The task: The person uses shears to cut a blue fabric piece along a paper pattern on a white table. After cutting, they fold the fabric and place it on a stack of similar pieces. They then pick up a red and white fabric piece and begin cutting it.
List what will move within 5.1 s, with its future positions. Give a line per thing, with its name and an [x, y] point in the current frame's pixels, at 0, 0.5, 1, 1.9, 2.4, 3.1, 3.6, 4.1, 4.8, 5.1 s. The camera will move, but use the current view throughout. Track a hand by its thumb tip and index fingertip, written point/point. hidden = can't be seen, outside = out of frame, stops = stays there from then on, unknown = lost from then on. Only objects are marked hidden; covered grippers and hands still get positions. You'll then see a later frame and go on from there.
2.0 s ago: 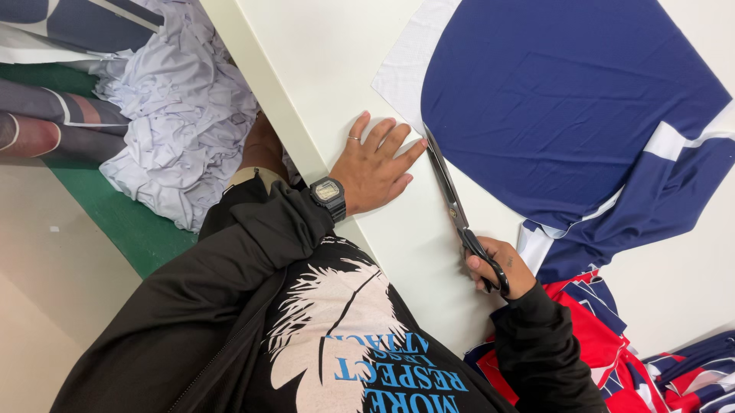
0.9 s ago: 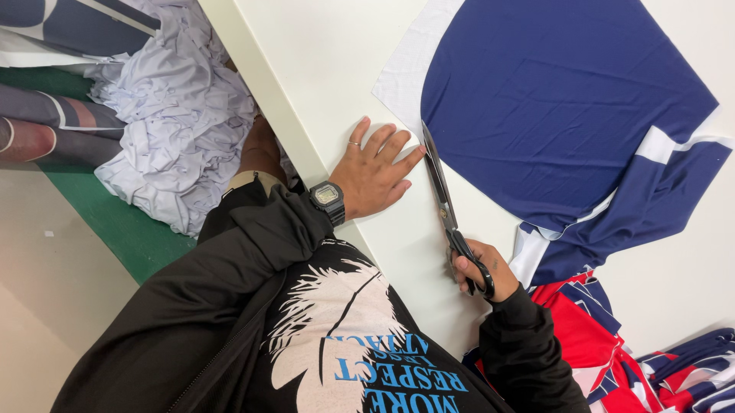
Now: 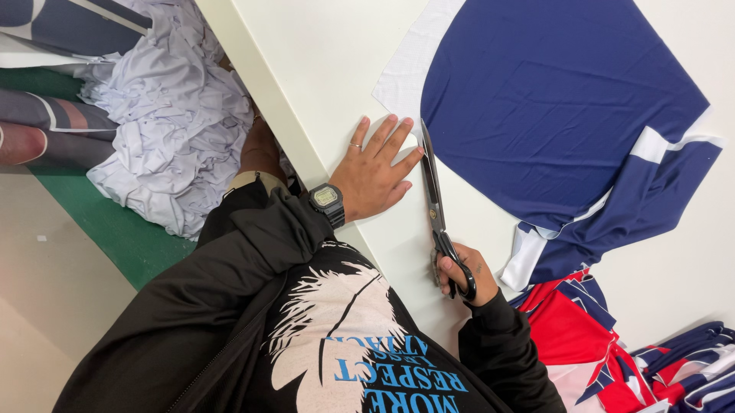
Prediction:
black-handled tailor's shears: [436, 215] [434, 213] [430, 209] [419, 209] [415, 204] [417, 198] [414, 192] [411, 183] stops
white fabric edge strip: [401, 76] [401, 76] [401, 76] [401, 76] [418, 56] [426, 50] [424, 46] [427, 41] [436, 48] [438, 51]
left hand: [408, 184]/[420, 148] [408, 184]/[419, 149] [408, 184]/[418, 147] [389, 151]/[399, 120] [405, 112]/[399, 108] [397, 130]/[408, 101] [396, 131]/[407, 103] [393, 135]/[406, 105] [390, 134]/[403, 110] [393, 138]/[406, 112]
right hand: [442, 255]/[440, 268] [438, 256]/[434, 266] [429, 248]/[427, 260] [419, 249]/[411, 260] [415, 247]/[405, 257] [410, 238]/[405, 250] [402, 231]/[401, 247] [400, 220]/[394, 239] [394, 216]/[385, 233] [394, 212]/[385, 231]

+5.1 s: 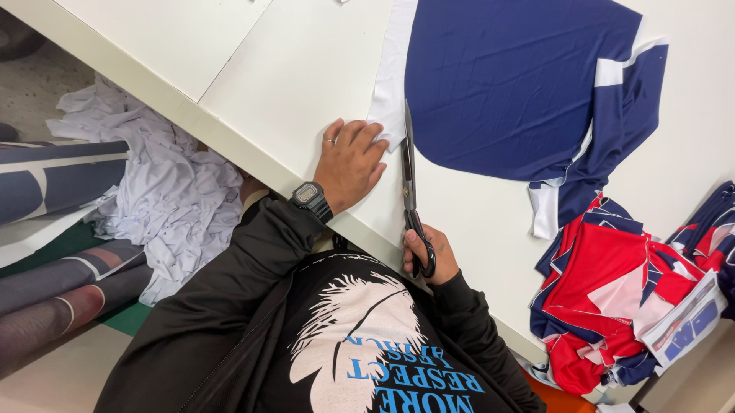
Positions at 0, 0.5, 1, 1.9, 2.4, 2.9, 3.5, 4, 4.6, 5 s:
black-handled tailor's shears: [410, 194] [410, 197] [411, 189] [404, 185] [400, 199] [401, 191] [399, 178] [399, 154] [398, 151] [399, 138]
left hand: [382, 166]/[384, 141] [377, 162]/[384, 132] [381, 164]/[387, 134] [383, 158]/[393, 132] [382, 146]/[391, 125] [385, 146]/[392, 124] [384, 143]/[391, 123] [383, 141]/[390, 119] [390, 102]/[401, 76] [384, 99]/[393, 73]
right hand: [408, 227]/[408, 247] [409, 232]/[409, 251] [406, 226]/[404, 242] [397, 224]/[394, 241] [391, 229]/[390, 248] [390, 223]/[386, 241] [385, 208]/[382, 226] [389, 184]/[382, 205] [391, 182]/[384, 204] [390, 165]/[383, 189]

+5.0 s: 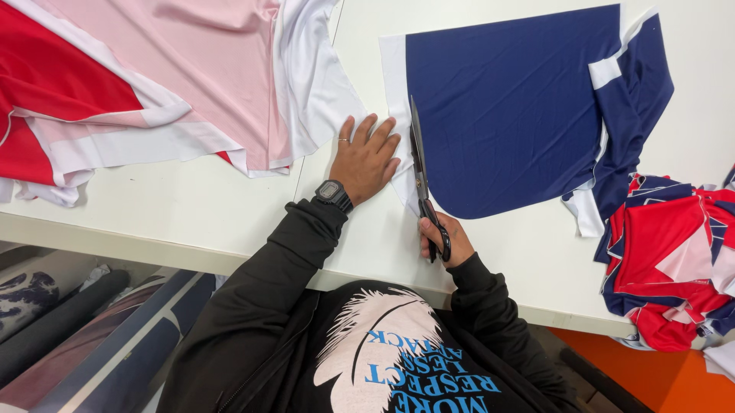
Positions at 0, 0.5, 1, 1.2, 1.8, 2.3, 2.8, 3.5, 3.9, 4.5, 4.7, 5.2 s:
black-handled tailor's shears: [421, 186] [418, 181] [417, 163] [417, 164] [417, 141] [415, 137] [414, 121] [416, 114] [453, 151] [537, 244] [470, 176] [493, 262]
navy blue fabric piece: [509, 114] [509, 114] [509, 114] [509, 114] [509, 114] [509, 114] [509, 114] [509, 114] [509, 114] [509, 114] [509, 114] [408, 258]
white fabric edge strip: [400, 124] [403, 124] [398, 111] [399, 110] [401, 111] [402, 109] [401, 103] [402, 97] [407, 96] [290, 297] hidden hidden
left hand: [395, 160]/[395, 136] [397, 158]/[397, 133] [396, 157]/[396, 132] [396, 158]/[395, 131] [398, 157]/[397, 131] [398, 156]/[397, 131] [399, 154]/[398, 128] [400, 153]/[399, 129] [416, 158]/[399, 127] [279, 324]/[274, 314] [179, 324]/[166, 310] [327, 207]/[324, 187]
right hand: [422, 216]/[424, 234] [414, 214]/[418, 232] [415, 190]/[417, 212] [409, 193]/[415, 211] [418, 168]/[416, 192] [409, 168]/[416, 186] [417, 145]/[415, 171] [414, 134]/[416, 158] [460, 185]/[442, 200] [507, 274]/[530, 274] [454, 217]/[485, 212] [473, 291]/[484, 271]

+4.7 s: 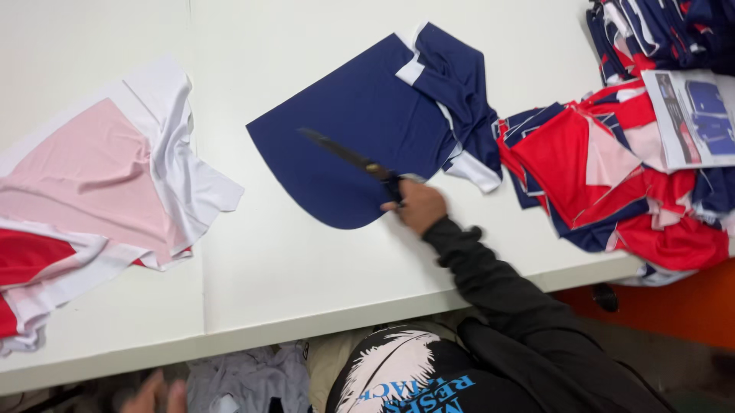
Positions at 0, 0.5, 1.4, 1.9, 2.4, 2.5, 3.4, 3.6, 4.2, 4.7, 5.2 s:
black-handled tailor's shears: [377, 171] [418, 221] [318, 13] [409, 118] [393, 73] [380, 42] [415, 137] [431, 113] [411, 271] [386, 260] [380, 257]
navy blue fabric piece: [350, 132] [341, 243] [359, 123] [351, 171] [368, 152] [375, 134] [339, 102] [362, 129] stops
thin white fabric edge strip: hidden hidden hidden [271, 153] [290, 137] [300, 135] [292, 153] stops
left hand: [177, 366]/[166, 359] [274, 236]/[265, 221] [307, 217]/[291, 203] [338, 186]/[337, 180] [282, 181]/[257, 163] [287, 171]/[264, 155] [318, 207]/[301, 186] [323, 224]/[306, 204] [335, 240]/[327, 215] [342, 238]/[335, 213] [344, 238]/[336, 213]
right hand: [382, 206]/[406, 193] [413, 251]/[417, 232] [330, 57]/[348, 35] [412, 157]/[431, 140] [409, 101]/[426, 86] [395, 71]/[410, 54] [430, 164]/[446, 151] [440, 143]/[458, 127] [429, 299]/[431, 306] [398, 286]/[407, 298] [389, 283]/[404, 296]

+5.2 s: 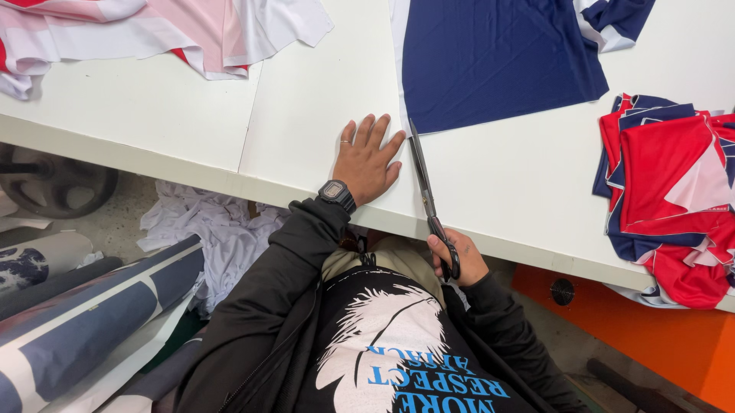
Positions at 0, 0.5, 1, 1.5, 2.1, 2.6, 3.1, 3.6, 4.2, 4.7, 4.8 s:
black-handled tailor's shears: [427, 202] [430, 201] [431, 203] [428, 201] [427, 191] [426, 181] [425, 177] [424, 178] [421, 170] [422, 179] [418, 185]
left hand: [397, 164]/[400, 132] [398, 164]/[402, 131] [398, 165]/[403, 133] [398, 165]/[403, 133] [398, 164]/[403, 132] [398, 164]/[403, 132] [397, 165]/[402, 133] [398, 166]/[402, 134] [398, 166]/[402, 134] [389, 161]/[381, 132] [391, 153]/[379, 124]
right hand: [429, 234]/[433, 250] [438, 234]/[434, 249] [436, 236]/[436, 252] [434, 232]/[435, 251] [427, 221]/[432, 241] [430, 210]/[431, 230] [430, 205]/[432, 224] [427, 207]/[432, 226] [426, 197]/[426, 218] [431, 209]/[425, 228] [432, 217]/[425, 234]

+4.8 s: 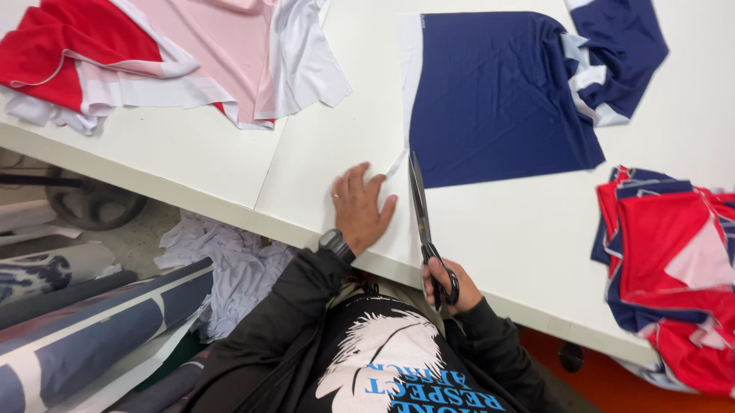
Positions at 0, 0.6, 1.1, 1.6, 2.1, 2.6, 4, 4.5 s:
black-handled tailor's shears: [424, 229] [417, 237] [441, 270] [440, 249] [441, 237] [437, 236] [440, 226] [439, 228]
thin white fabric edge strip: [410, 92] [410, 92] [448, 133] [445, 133] [447, 131] [448, 129] [454, 137] [455, 139]
left hand: [401, 198]/[393, 172] [468, 303]/[476, 283] [426, 187]/[423, 185] [415, 195]/[414, 191] [418, 197]/[417, 194] [420, 196]/[419, 193] [410, 191]/[409, 188] [407, 189]/[406, 185]
right hand: [436, 261]/[429, 277] [428, 286]/[425, 300] [440, 300]/[436, 316] [439, 277]/[436, 295] [439, 266]/[437, 285] [433, 263]/[431, 286] [434, 251]/[430, 273] [432, 253]/[429, 275]

